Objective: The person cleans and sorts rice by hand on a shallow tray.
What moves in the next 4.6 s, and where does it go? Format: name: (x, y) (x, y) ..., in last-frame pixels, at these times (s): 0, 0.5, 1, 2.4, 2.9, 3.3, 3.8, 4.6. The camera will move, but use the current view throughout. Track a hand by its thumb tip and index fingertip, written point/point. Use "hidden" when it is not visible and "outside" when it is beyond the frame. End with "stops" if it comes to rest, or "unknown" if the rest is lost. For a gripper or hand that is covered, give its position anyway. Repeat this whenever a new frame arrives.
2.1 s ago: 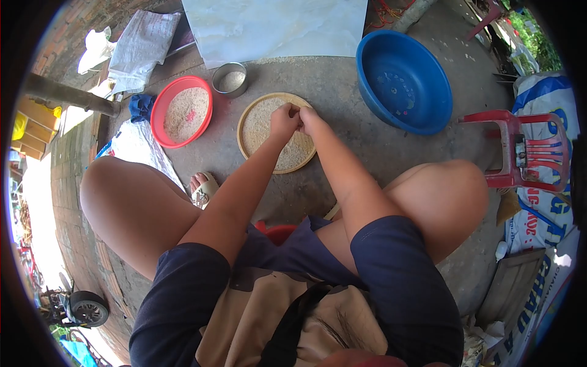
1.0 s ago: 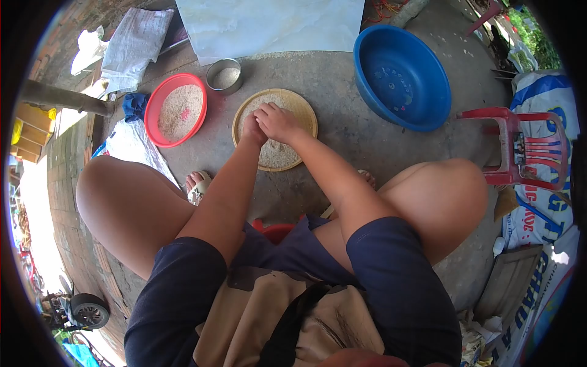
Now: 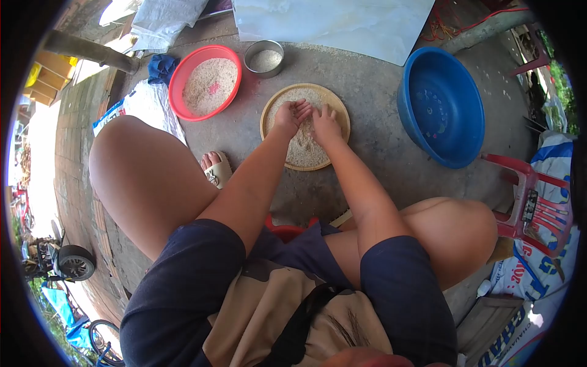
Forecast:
left hand: (294, 102)/(304, 100) (269, 44)/(265, 43) (290, 106)/(296, 107) (282, 113)/(292, 112) (285, 114)/(294, 114) (300, 115)/(309, 119) (286, 114)/(297, 115) (297, 114)/(306, 116)
right hand: (312, 134)/(316, 109) (313, 134)/(319, 110) (318, 134)/(317, 127) (320, 157)/(321, 141) (319, 154)/(315, 149) (305, 128)/(306, 120) (312, 152)/(312, 140) (302, 126)/(303, 119)

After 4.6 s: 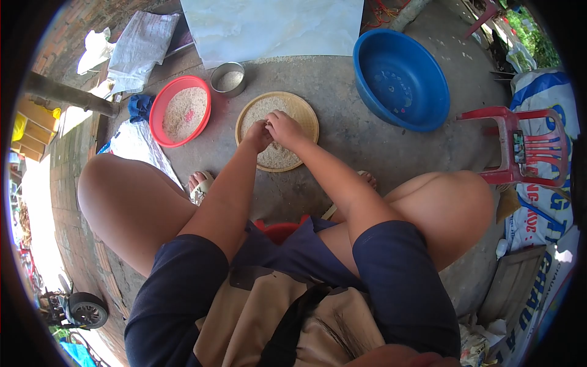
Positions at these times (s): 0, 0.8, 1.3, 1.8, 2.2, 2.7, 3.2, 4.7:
right hand: (270, 127)/(269, 120) (293, 148)/(288, 142) (281, 131)/(279, 126) (285, 151)/(284, 137) (286, 145)/(283, 144) (269, 130)/(267, 125) (285, 152)/(283, 140) (288, 149)/(285, 139)

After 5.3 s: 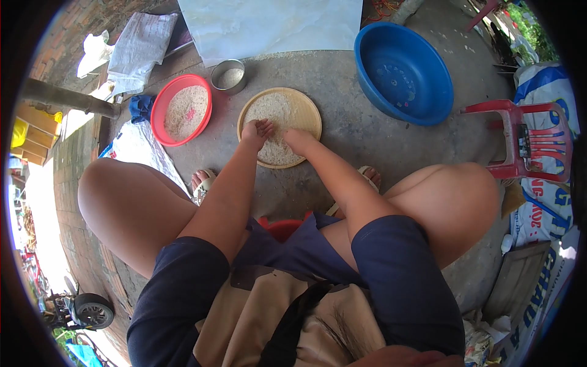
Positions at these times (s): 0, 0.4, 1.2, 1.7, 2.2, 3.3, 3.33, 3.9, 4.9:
left hand: (258, 121)/(267, 120) (264, 118)/(273, 117) (260, 121)/(268, 120) (260, 117)/(268, 116) (226, 49)/(229, 44) (309, 41)/(303, 60) (324, 39)/(316, 59) unknown
right hand: (294, 143)/(291, 142) (267, 123)/(266, 117) (291, 146)/(289, 143) (280, 129)/(280, 115) (279, 138)/(291, 113) (272, 128)/(286, 107) (273, 128)/(286, 107) (275, 111)/(285, 107) (257, 127)/(256, 122)

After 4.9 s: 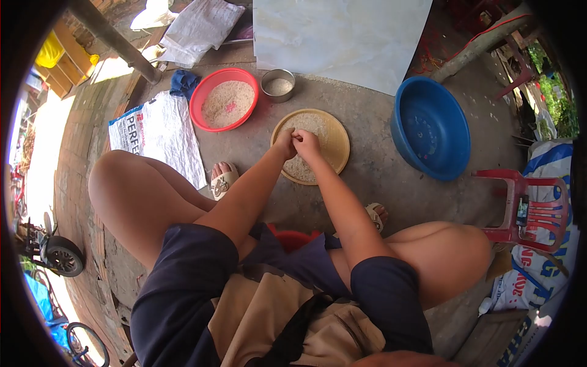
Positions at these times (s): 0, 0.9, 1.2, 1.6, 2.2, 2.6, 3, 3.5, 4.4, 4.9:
round woven bamboo tray of rice: (310, 147) (324, 140) (306, 142) (296, 141) (318, 141) (311, 141) (299, 138) stops
left hand: (293, 127)/(304, 131) (288, 123)/(283, 125) (269, 128)/(265, 131) (258, 126)/(255, 129) (275, 125)/(271, 128) (274, 126)/(270, 130) (263, 125)/(260, 127) (312, 132)/(312, 118) (303, 133)/(298, 123) (317, 134)/(319, 133)
right hand: (294, 140)/(294, 135) (362, 141)/(363, 144) (345, 137)/(347, 140) (334, 136)/(337, 139) (348, 136)/(351, 139) (347, 136)/(349, 140) (335, 136)/(339, 138) (336, 143)/(342, 139) (327, 128)/(319, 129) (323, 135)/(314, 136)

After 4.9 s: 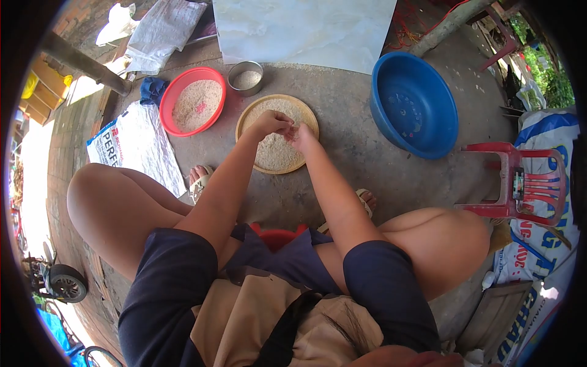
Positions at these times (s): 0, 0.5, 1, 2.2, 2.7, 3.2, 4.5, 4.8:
round woven bamboo tray of rice: (277, 134) (277, 134) (277, 134) (277, 134) (277, 134) (277, 134) (282, 134) (262, 135)
left hand: (290, 124)/(292, 123) (273, 109)/(283, 109) (255, 106)/(264, 106) (263, 117)/(272, 117) (276, 114)/(288, 114) (269, 122)/(280, 121) (244, 128)/(240, 130) (222, 132)/(219, 135)
right hand: (298, 124)/(288, 127) (269, 113)/(271, 114) (291, 135)/(293, 126) (290, 121)/(290, 118) (289, 144)/(291, 139) (272, 131)/(273, 127) (321, 129)/(327, 125) (300, 128)/(305, 126)

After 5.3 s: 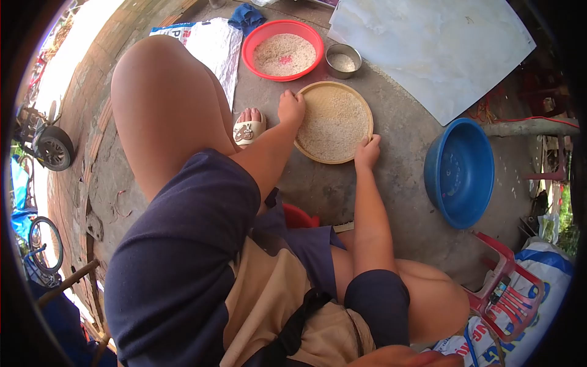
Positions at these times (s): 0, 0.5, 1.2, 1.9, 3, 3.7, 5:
round woven bamboo tray of rice: (332, 122) (343, 123) (336, 124) (338, 125) (336, 125) (396, 108) (431, 13)
left hand: (299, 94)/(294, 96) (313, 96)/(308, 95) (345, 141)/(349, 135) (381, 127)/(377, 122) (321, 102)/(311, 92) (376, 66)/(371, 58) outside
right hand: (367, 137)/(371, 137) (378, 141)/(380, 143) (369, 142)/(373, 141) (379, 132)/(372, 123) (370, 140)/(375, 140) (432, 138)/(431, 142) (503, 61)/(477, 41)

